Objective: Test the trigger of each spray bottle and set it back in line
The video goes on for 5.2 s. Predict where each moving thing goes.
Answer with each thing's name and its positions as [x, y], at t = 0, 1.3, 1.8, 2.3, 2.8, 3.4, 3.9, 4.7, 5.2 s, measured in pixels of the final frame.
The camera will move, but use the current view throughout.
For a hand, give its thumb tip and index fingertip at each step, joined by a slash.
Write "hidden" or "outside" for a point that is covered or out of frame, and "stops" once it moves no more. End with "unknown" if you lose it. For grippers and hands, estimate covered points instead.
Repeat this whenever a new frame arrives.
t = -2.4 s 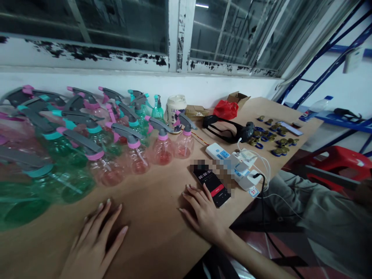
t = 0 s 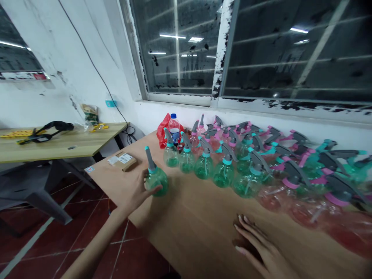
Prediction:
green spray bottle with grey trigger head: [156, 178] [304, 230] [308, 221] [302, 224] [301, 226] [302, 224] stops
left hand: [160, 185]/[152, 171] [287, 263]/[274, 211] [259, 218]/[262, 208] [257, 211]/[265, 211] [256, 211]/[266, 212] [251, 206]/[257, 206] [249, 215]/[256, 208] stops
right hand: [242, 247]/[235, 225] [292, 209]/[289, 197] [285, 205]/[277, 193] [285, 205]/[275, 194] [284, 204]/[277, 195] [284, 205]/[277, 190] [288, 205]/[280, 195] unknown

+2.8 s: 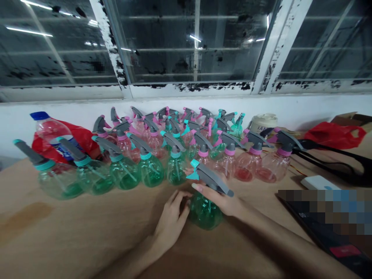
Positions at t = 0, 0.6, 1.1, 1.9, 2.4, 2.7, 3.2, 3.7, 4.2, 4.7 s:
green spray bottle with grey trigger head: [205, 205] [206, 202] [208, 200] [207, 199] [207, 199] [207, 199] [204, 202] [190, 232] [171, 233] hidden
left hand: [187, 202]/[194, 198] [182, 200]/[187, 195] [184, 208]/[189, 197] [183, 211]/[187, 197] [184, 211]/[187, 197] [184, 211]/[187, 197] [183, 208]/[186, 195] [186, 241]/[185, 182] [174, 203]/[176, 180] unknown

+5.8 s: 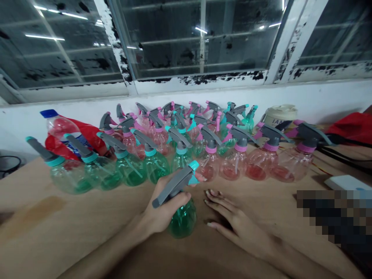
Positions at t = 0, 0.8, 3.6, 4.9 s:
left hand: [190, 193]/[194, 189] [190, 194]/[195, 183] [192, 190]/[194, 178] [200, 199]/[197, 175]

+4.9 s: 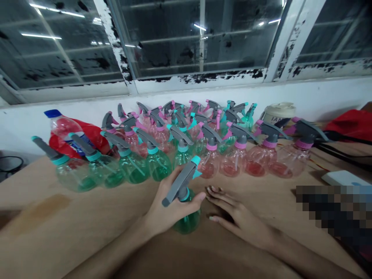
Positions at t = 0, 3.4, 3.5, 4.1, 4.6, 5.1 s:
green spray bottle with grey trigger head: [186, 208] [41, 177] stops
green spray bottle with grey trigger head: [73, 172] [46, 253] [64, 253] [182, 255] [186, 236] [188, 217]
left hand: [202, 193]/[198, 171] [52, 232]/[67, 204] unknown
right hand: [214, 219]/[206, 195] [160, 259]/[160, 234] [158, 258]/[160, 217] outside/[176, 210] [204, 256]/[196, 197] [219, 225]/[211, 198]

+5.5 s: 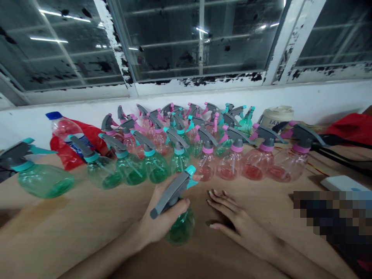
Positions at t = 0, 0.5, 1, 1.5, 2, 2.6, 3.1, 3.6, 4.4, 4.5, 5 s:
left hand: [186, 199]/[188, 193] [187, 199]/[193, 187] unknown

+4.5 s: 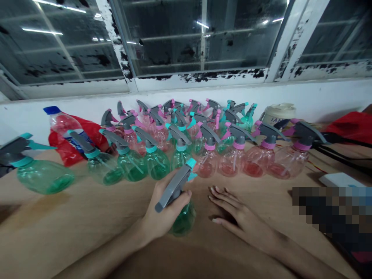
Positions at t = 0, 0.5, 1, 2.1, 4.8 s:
green spray bottle with grey trigger head: [181, 210] [181, 209] [182, 210] [178, 213] [42, 184]
green spray bottle with grey trigger head: [103, 166] [103, 166] [103, 166] [103, 166] [84, 218]
left hand: [189, 190]/[192, 177] [189, 191]/[194, 174] [188, 191]/[192, 182] [195, 198]/[185, 168] [97, 201]/[101, 187]

